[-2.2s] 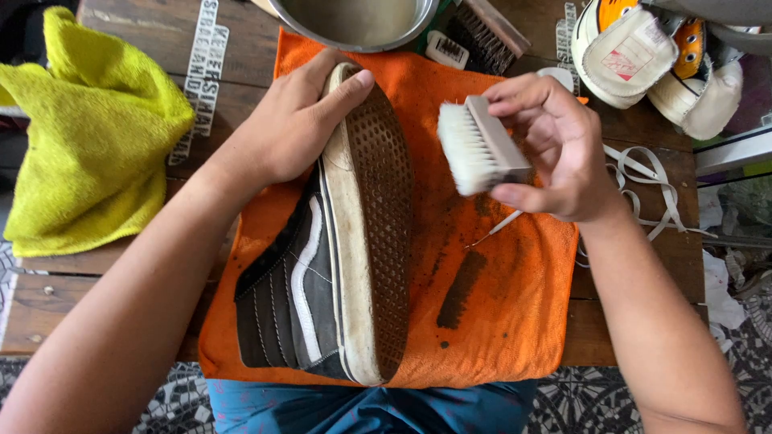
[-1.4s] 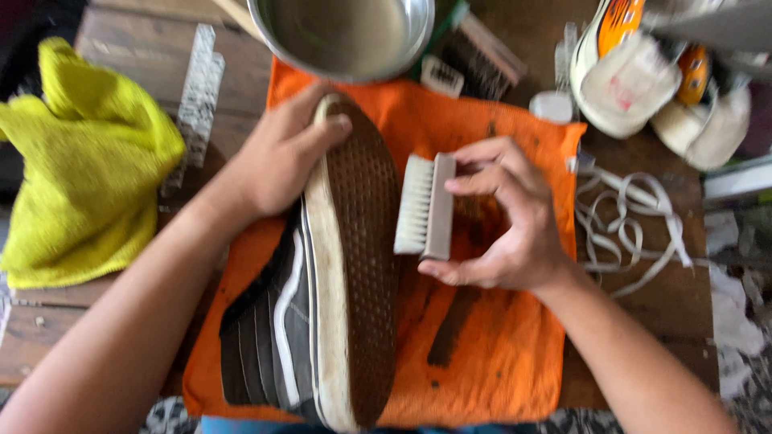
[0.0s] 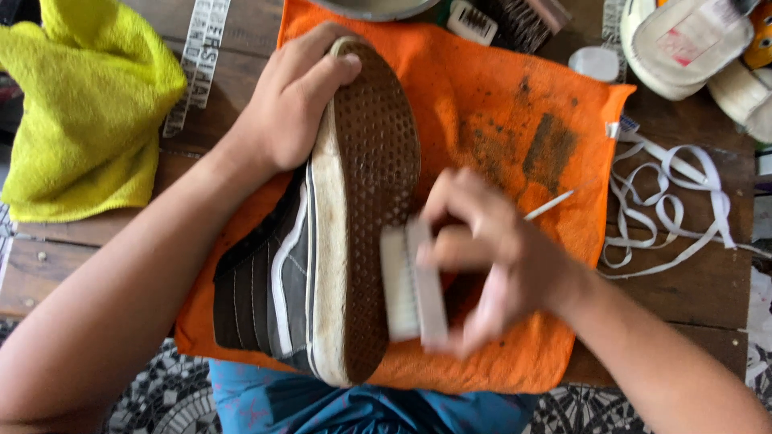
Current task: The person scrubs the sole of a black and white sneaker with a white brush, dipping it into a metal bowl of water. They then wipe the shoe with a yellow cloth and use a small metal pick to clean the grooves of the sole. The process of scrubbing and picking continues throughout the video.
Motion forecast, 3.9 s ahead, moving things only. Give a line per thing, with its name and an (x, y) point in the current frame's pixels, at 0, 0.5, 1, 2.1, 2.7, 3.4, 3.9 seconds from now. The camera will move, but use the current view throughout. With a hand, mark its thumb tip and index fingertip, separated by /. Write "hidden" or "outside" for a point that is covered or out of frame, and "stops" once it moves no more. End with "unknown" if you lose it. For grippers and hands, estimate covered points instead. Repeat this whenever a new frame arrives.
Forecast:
white-bristled scrub brush: (413, 282) (412, 266) (412, 254) (392, 298) (400, 231) (406, 235) (411, 256)
right hand: (419, 336)/(433, 257) (408, 334)/(434, 254) (407, 320)/(433, 249) (391, 336)/(417, 263) (400, 302)/(421, 215) (405, 297)/(426, 220) (416, 317)/(430, 231)

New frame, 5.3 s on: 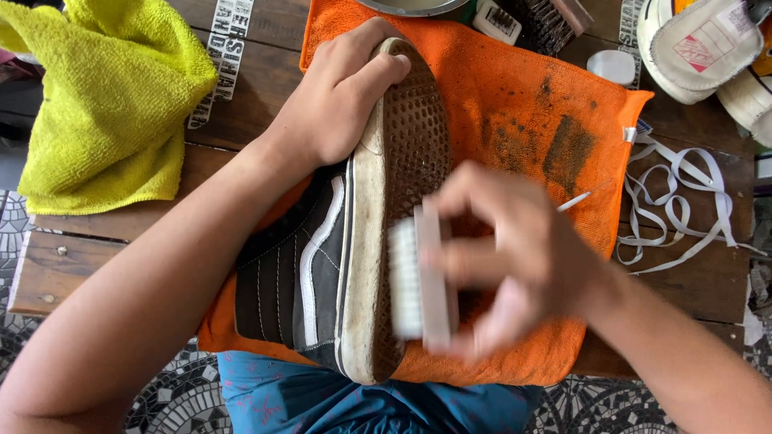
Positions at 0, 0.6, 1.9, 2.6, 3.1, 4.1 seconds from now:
white-bristled scrub brush: (422, 277) (417, 281) (424, 319) (420, 292) (420, 297) (398, 303)
left hand: (405, 53)/(376, 72) (406, 56)/(381, 74) (407, 57)/(399, 71) unknown
right hand: (426, 354)/(437, 265) (419, 354)/(433, 269) (426, 366)/(442, 303) (409, 393)/(428, 292) (403, 395)/(435, 299) (389, 370)/(417, 291)

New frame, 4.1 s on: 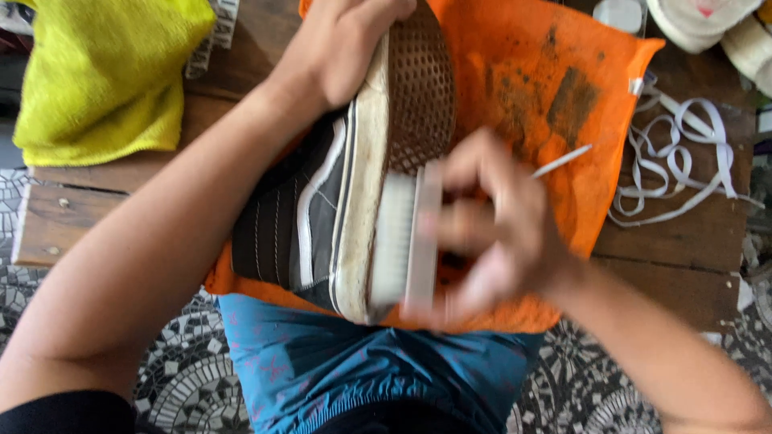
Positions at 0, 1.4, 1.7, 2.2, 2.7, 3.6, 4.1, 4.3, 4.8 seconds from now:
white-bristled scrub brush: (408, 241) (412, 176) (410, 155) (412, 242) (427, 245) outside outside outside outside
left hand: outside/(384, 27) (406, 1)/(363, 16) outside/(368, 21) (409, 3)/(372, 24) (402, 9)/(379, 27) outside/(401, 14) outside/(413, 7) stops
right hand: (400, 307)/(427, 226) (394, 241)/(430, 162) (390, 226)/(431, 139) (403, 301)/(425, 225) (406, 299)/(451, 243) outside outside outside outside

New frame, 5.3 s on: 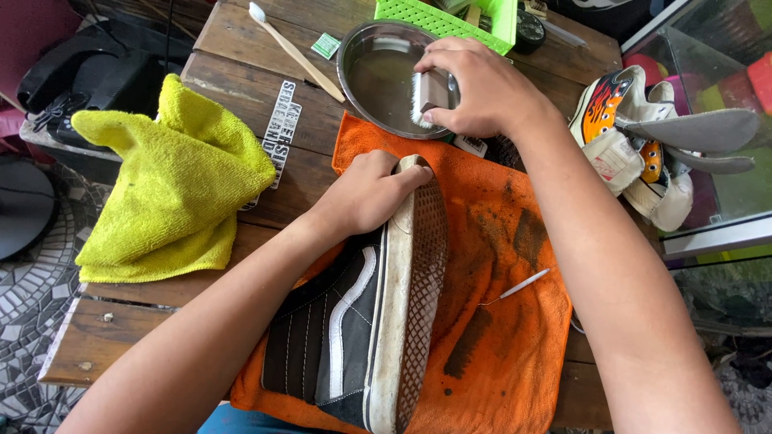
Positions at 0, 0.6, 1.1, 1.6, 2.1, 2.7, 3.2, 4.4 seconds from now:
white-bristled scrub brush: (431, 96) (461, 88) (467, 105) (496, 199) (447, 210) (439, 199) (443, 197) (450, 291)
left hand: (428, 169)/(389, 195) (426, 161)/(384, 181) (426, 162)/(386, 183) (419, 142)/(381, 176) (415, 148)/(383, 185) (413, 148)/(383, 185) (416, 151)/(387, 189) (418, 148)/(383, 178)
right hand: (427, 121)/(417, 71) (460, 134)/(463, 80) (476, 141)/(469, 99) (507, 239)/(504, 169) (439, 259)/(449, 191) (433, 248)/(439, 181) (435, 242)/(442, 181) (440, 349)/(456, 280)

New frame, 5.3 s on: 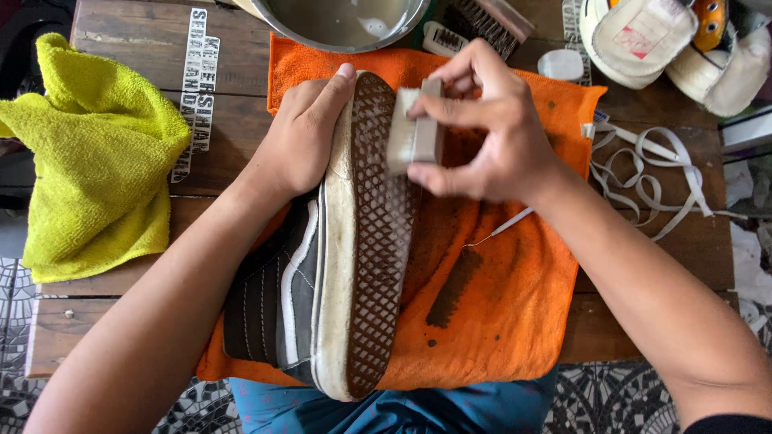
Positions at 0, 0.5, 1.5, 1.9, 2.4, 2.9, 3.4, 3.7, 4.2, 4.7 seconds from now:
white-bristled scrub brush: (415, 128) (385, 275) (401, 177) (377, 206) (389, 310) (400, 328) (425, 224) (421, 233) (443, 150) (491, 91)
left hand: (349, 65)/(319, 113) (351, 71)/(323, 116) (388, 63)/(326, 112) (396, 67)/(327, 117) (379, 68)/(323, 107) (388, 71)/(325, 112) (399, 73)/(324, 117) (397, 74)/(327, 119) (383, 73)/(320, 117) (381, 71)/(318, 117)
right hand: (416, 175)/(411, 111) (390, 339)/(380, 267) (372, 225)/(396, 147) (351, 261)/(369, 183) (398, 381)/(381, 293) (412, 403)/(392, 316) (421, 278)/(429, 205) (418, 289)/(422, 216) (437, 195)/(440, 125) (496, 110)/(487, 66)

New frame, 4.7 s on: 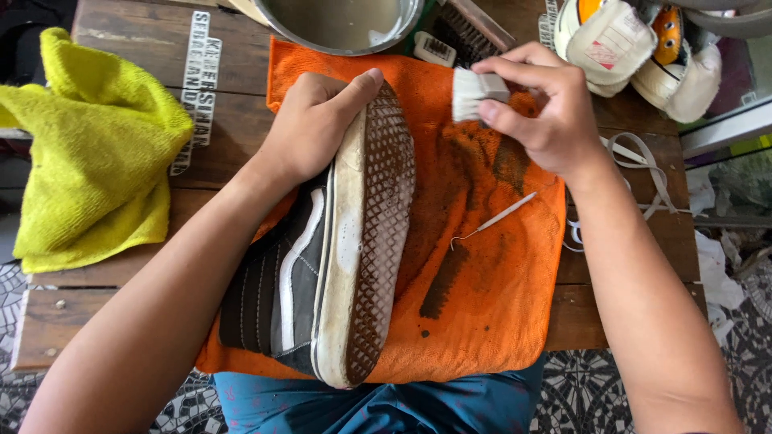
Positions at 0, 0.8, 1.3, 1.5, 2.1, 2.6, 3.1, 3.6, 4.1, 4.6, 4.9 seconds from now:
black and white high-top sneaker: (332, 237) (332, 244) (328, 234) (316, 288) (332, 240) stops
white-bristled scrub brush: (479, 94) (463, 137) stops
yellow microfiber cloth: (96, 154) (96, 154) (234, 180) (299, 192) (549, 239) (506, 242) (504, 246) (508, 248) (479, 262) (512, 271) (519, 271)
left hand: (379, 72)/(320, 113) (382, 76)/(330, 105) (383, 72)/(358, 103) (377, 72)/(337, 106) (395, 74)/(315, 113) (394, 76)/(318, 112) (393, 74)/(318, 109) (406, 75)/(321, 108) stops
right hand: (484, 110)/(476, 71) (0, 132)/(17, 52) unknown

